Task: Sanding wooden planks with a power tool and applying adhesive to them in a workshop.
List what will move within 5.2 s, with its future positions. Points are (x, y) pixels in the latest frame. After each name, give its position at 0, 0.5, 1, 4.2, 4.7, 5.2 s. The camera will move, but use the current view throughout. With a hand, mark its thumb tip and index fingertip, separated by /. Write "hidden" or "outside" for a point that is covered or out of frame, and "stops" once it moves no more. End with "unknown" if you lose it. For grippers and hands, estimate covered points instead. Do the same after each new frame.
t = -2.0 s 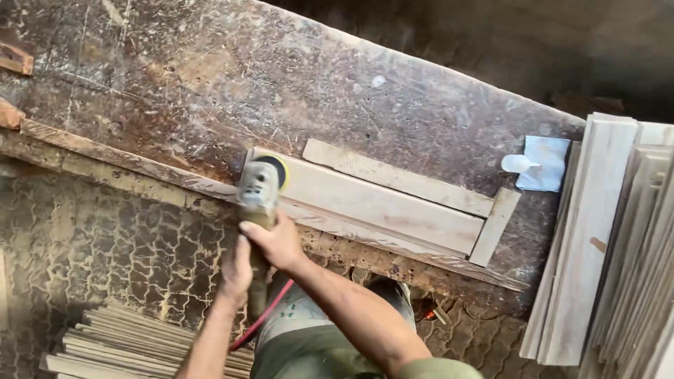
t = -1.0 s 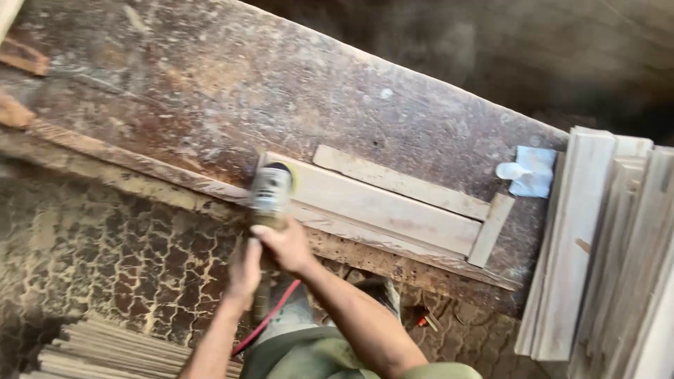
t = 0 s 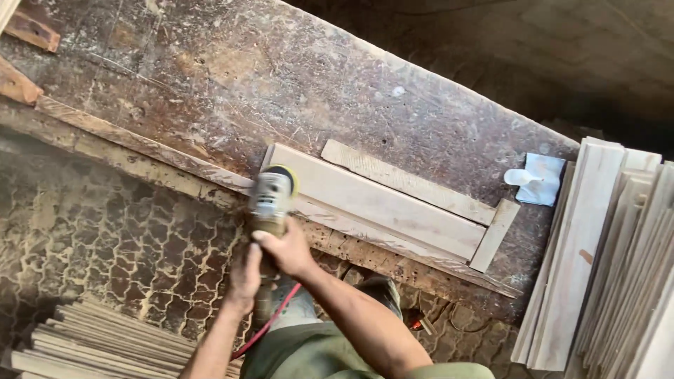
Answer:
power sander with yellow disc: (268, 223) (442, 285) (287, 215) hidden hidden (278, 314)
pale wooden plank with brown mark: (576, 254) (576, 254) (576, 254) (576, 254) (563, 243) (610, 258)
left hand: (259, 247)/(271, 235) (427, 300)/(419, 298) (278, 242)/(290, 249) unknown
right hand: (259, 239)/(266, 225) (434, 291)/(421, 284) (283, 234)/(287, 222) (369, 274)/(379, 265) (524, 282)/(577, 277) (565, 304)/(582, 280)

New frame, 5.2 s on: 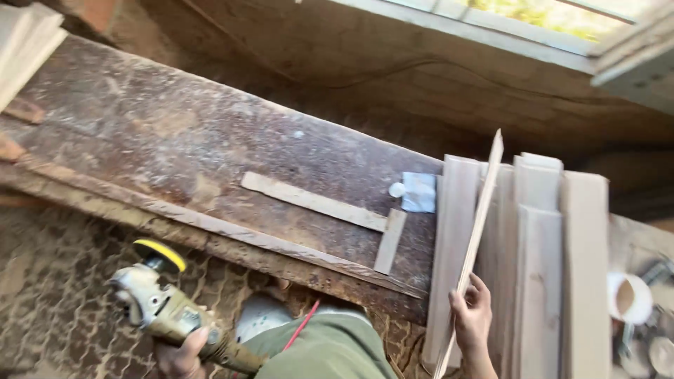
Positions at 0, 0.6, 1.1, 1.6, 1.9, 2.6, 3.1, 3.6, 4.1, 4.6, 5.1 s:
power sander with yellow disc: (177, 314) (122, 274) (133, 216) (248, 240) (239, 231) (339, 263) (206, 220) (331, 277) (165, 229) (310, 287) (148, 261)
pale wooden plank with brown mark: (472, 247) (286, 220) (287, 221) (281, 223) stops
left hand: (200, 338)/(171, 305) (167, 306)/(148, 278) (174, 252)/(161, 239) (260, 275)/(248, 256) (252, 266)/(237, 248) (339, 294)/(327, 268) (214, 256)/(194, 239) (321, 306)/(313, 284) (194, 262)/(178, 250) (315, 308)/(307, 288) (184, 291)/(167, 265)
right hand: (450, 296)/(467, 276) (305, 244)/(305, 219) (340, 258)/(343, 234) (346, 282)/(354, 257) (345, 285)/(355, 258) (393, 298)/(401, 289) (365, 301)/(369, 294) (371, 303)/(372, 296) (347, 296)/(348, 289) (312, 345)/(306, 334) (216, 352)/(207, 327)

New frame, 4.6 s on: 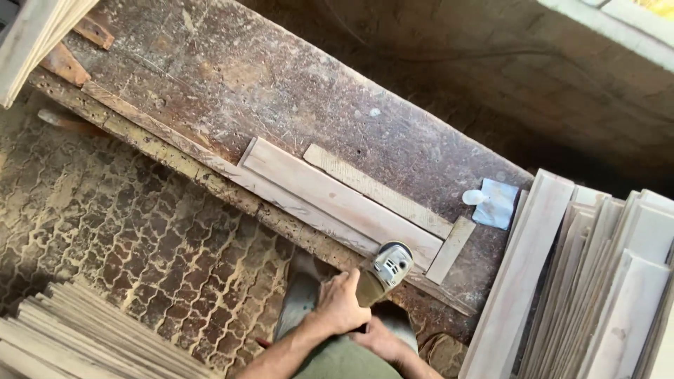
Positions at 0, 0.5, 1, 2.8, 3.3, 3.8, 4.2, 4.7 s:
power sander with yellow disc: (369, 286) (226, 236) (204, 158) (318, 173) hidden hidden hidden hidden
small white glue bottle: (473, 198) (473, 198) (473, 198) (412, 261) (409, 250) (405, 258) (414, 252) (424, 266)
left hand: (361, 303)/(356, 280) (244, 265)/(229, 232) (210, 177)/(191, 174) (390, 269)/(385, 262) (398, 272)/(399, 251) (391, 283)/(392, 264) (399, 278)/(391, 267) (409, 285)/(401, 283)
right hand: (351, 339)/(344, 324) (264, 330)/(255, 301) (341, 237)/(346, 225) unknown

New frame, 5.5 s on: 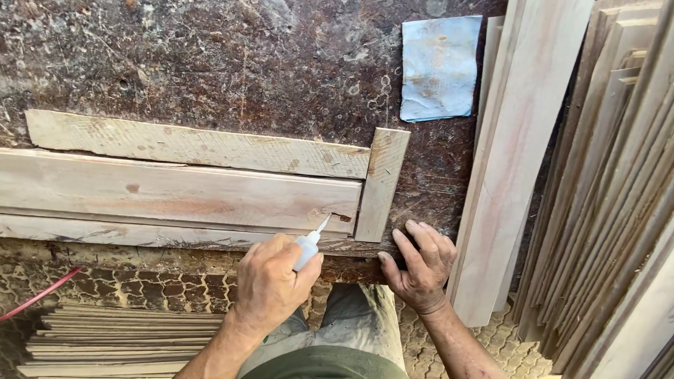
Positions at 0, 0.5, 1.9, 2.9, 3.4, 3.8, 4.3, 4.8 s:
pale wooden plank with brown mark: (163, 193) (163, 193) (163, 193) (163, 193) (163, 193) (163, 193) (119, 189) (151, 186)
small white glue bottle: (304, 251) (302, 251) (182, 217) (176, 226) (174, 229) (143, 233) outside (21, 315)
light blue sandpaper sheet: (439, 68) (439, 68) (450, 50) (368, 221) (306, 236) (271, 225) (89, 203) (371, 231)
left hand: (318, 258)/(305, 264) (317, 258)/(303, 263) (199, 220)/(199, 230) (197, 238)/(195, 228) (193, 244)/(191, 230) (158, 250)/(149, 226) outside (44, 330)/(41, 298)
right hand: (380, 253)/(394, 232) (381, 251)/(394, 232) (451, 88)/(459, 30) (359, 245)/(345, 211) (315, 252)/(298, 222) (279, 251)/(260, 217) (95, 234)/(63, 200) (374, 261)/(364, 225)

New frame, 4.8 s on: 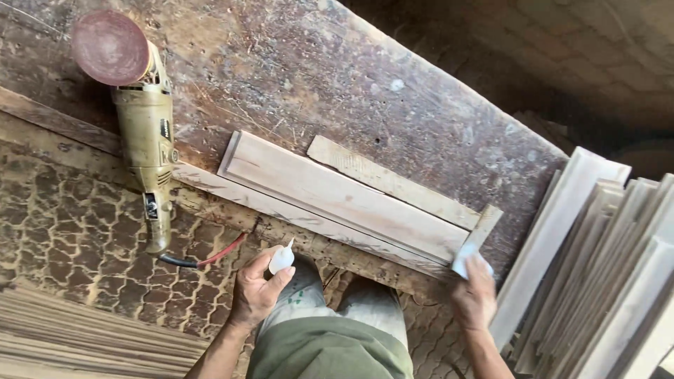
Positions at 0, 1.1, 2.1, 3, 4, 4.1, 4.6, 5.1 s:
power sander with yellow disc: (144, 128) (144, 128) (192, 190) (82, 190) (409, 279) (425, 283) (410, 291) (395, 278)
small white glue bottle: (281, 260) (467, 211) (491, 167) stops
light blue sandpaper sheet: (472, 263) (519, 182) stops
left hand: (290, 274)/(288, 253) (467, 233)/(462, 228) unknown
right hand: (467, 283)/(466, 259) (469, 219)/(478, 198) (229, 302)/(220, 259) (322, 329)/(326, 322) (443, 316)/(447, 299) (450, 319)/(452, 302) (455, 311)/(456, 297) (458, 298)/(458, 284)

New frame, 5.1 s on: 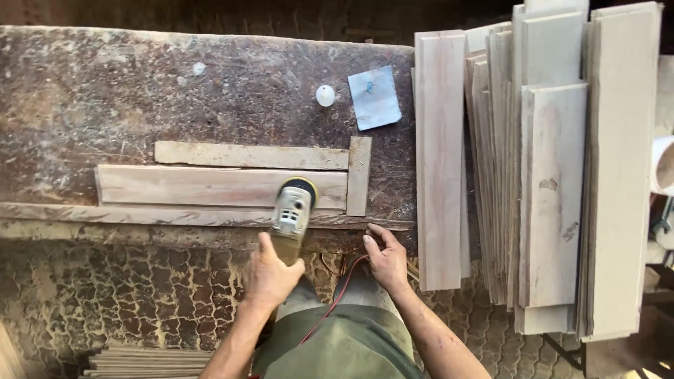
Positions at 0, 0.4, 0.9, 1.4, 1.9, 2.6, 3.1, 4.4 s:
power sander with yellow disc: (286, 240) (225, 242) (154, 226) (258, 243) (112, 248) (166, 256) (141, 258) hidden
left hand: (303, 265)/(278, 243) (249, 262)/(230, 240) (187, 243)/(161, 226) (282, 253)/(264, 227) (159, 256)/(130, 242) (205, 267)/(187, 245) (187, 267)/(166, 253) unknown
right hand: (366, 239)/(369, 226) (340, 228)/(346, 203) (339, 223)/(341, 205) (357, 204)/(361, 185) (338, 171)/(341, 165) (333, 182)/(341, 171) (335, 181)/(332, 174) (228, 180)/(241, 171)

